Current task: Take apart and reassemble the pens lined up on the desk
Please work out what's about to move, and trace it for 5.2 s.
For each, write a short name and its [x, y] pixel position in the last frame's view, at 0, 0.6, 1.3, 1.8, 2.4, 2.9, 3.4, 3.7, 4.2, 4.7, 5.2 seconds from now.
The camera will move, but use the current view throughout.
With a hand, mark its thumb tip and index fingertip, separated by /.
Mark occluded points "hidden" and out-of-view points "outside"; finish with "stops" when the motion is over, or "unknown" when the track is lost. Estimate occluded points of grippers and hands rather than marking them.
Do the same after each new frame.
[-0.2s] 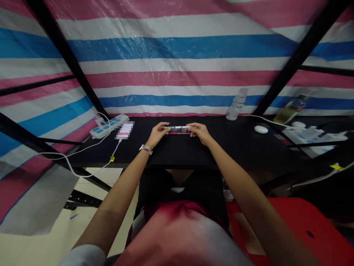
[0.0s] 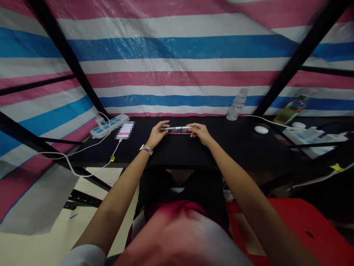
left hand: [170, 131]/[169, 122] [167, 124]/[168, 129] [169, 128]/[170, 128] [170, 129]/[170, 128] [170, 129]/[170, 126] [170, 128]/[170, 125] [171, 129]/[171, 126] [170, 128]/[170, 126] [171, 128]/[170, 126] [171, 127]/[171, 124] [172, 123]/[172, 122]
right hand: [187, 128]/[186, 127] [187, 128]/[186, 127] [191, 124]/[185, 123] [191, 125]/[186, 123] [192, 126]/[188, 123] [192, 126]/[190, 122] [193, 124]/[190, 121] [194, 123]/[190, 121] [193, 125]/[190, 121] [189, 124]/[189, 122] [190, 124]/[185, 122]

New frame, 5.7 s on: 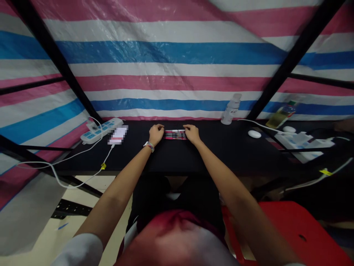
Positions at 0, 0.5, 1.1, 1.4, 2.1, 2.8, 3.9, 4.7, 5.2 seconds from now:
white pen: [175, 131] [175, 133] [175, 144] stops
red pen: [175, 139] [175, 142] [175, 154] [172, 153] [174, 138] [173, 131] stops
bunch of red and black pens: [175, 135] [175, 137] [175, 149] [171, 148] [174, 148] stops
left hand: [164, 129]/[166, 128] [168, 124]/[168, 124] [164, 134]/[167, 135] [163, 135]/[167, 137] [171, 137]/[172, 141] [166, 126]/[165, 133] [169, 130]/[166, 133] [167, 129]/[166, 130] [167, 130]/[164, 128]
right hand: [186, 129]/[181, 127] [182, 129]/[178, 125] [183, 139]/[179, 135] [179, 151]/[175, 153] [180, 138]/[179, 138] [178, 132]/[180, 130] [181, 128]/[183, 127] stops

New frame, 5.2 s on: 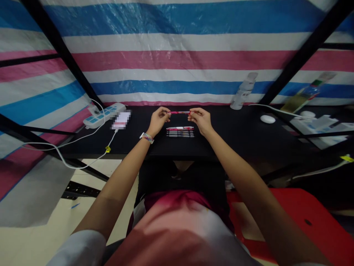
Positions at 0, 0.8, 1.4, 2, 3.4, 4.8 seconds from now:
left hand: [172, 113]/[169, 111] [165, 109]/[165, 108] [165, 106]/[164, 111] [165, 106]/[164, 111] [173, 116]/[171, 107] [173, 116]/[173, 116]
right hand: [189, 112]/[190, 110] [194, 110]/[195, 108] [196, 110]/[197, 109] [198, 110]/[198, 108] [188, 112]/[189, 112] [189, 112]/[190, 111]

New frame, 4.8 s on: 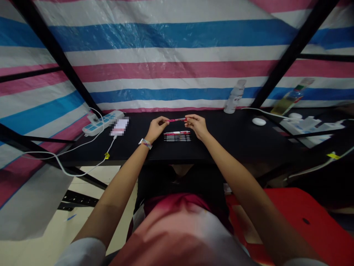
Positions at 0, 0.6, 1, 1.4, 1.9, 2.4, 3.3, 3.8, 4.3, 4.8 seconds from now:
red pen: [176, 120] [176, 119] [176, 119] [176, 117] [176, 118] [177, 117] [177, 118] [176, 125] [176, 129] [177, 124]
left hand: [170, 122]/[170, 122] [169, 120]/[169, 120] [168, 120]/[169, 119] [169, 119]/[168, 117] [169, 120]/[169, 117] [171, 121]/[171, 118] [170, 120]/[170, 117] [168, 125]/[169, 125] [168, 129]/[169, 131] [172, 125]/[173, 127]
right hand: [185, 117]/[186, 117] [185, 118]/[186, 116] [185, 119]/[185, 117] [191, 116]/[184, 114] [189, 116]/[186, 113] [191, 116]/[190, 112] [191, 113]/[187, 113] [187, 125]/[181, 125] [184, 127]/[182, 130] [181, 124]/[178, 125]

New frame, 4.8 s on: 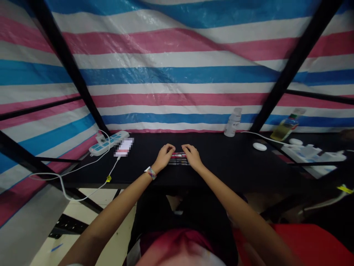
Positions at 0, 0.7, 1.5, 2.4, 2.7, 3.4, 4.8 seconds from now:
black pen: [178, 164] [178, 164] [176, 150] [178, 142] [180, 140] [181, 140] [183, 143]
left hand: [174, 148]/[175, 150] [175, 142]/[177, 144] [173, 141]/[175, 144] [175, 137]/[174, 143] [172, 136]/[172, 141] [173, 137]/[172, 140] [177, 141]/[176, 147]
right hand: [183, 147]/[180, 148] [184, 142]/[182, 144] [177, 151]/[177, 154] [182, 140]/[186, 143] [186, 137]/[187, 137] [187, 138]/[189, 138] [188, 142]/[189, 140]

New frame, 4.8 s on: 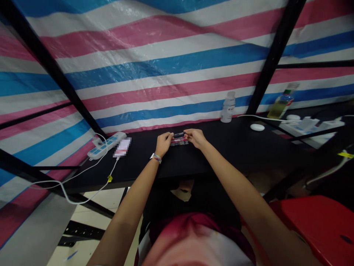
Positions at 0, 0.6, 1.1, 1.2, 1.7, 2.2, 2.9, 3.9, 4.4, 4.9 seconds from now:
left hand: [174, 133]/[173, 139] [175, 131]/[173, 133] [175, 130]/[171, 133] [173, 129]/[172, 136] [168, 126]/[167, 136] [166, 129]/[164, 129] [163, 126]/[164, 133] [171, 128]/[171, 130] [174, 133]/[172, 128] [171, 134]/[170, 128]
right hand: [185, 133]/[185, 131] [186, 129]/[188, 128] [187, 129]/[189, 128] [188, 129]/[189, 128] [190, 128]/[190, 126] [191, 127]/[192, 126] [192, 126]/[194, 127] [187, 128]/[188, 128] stops

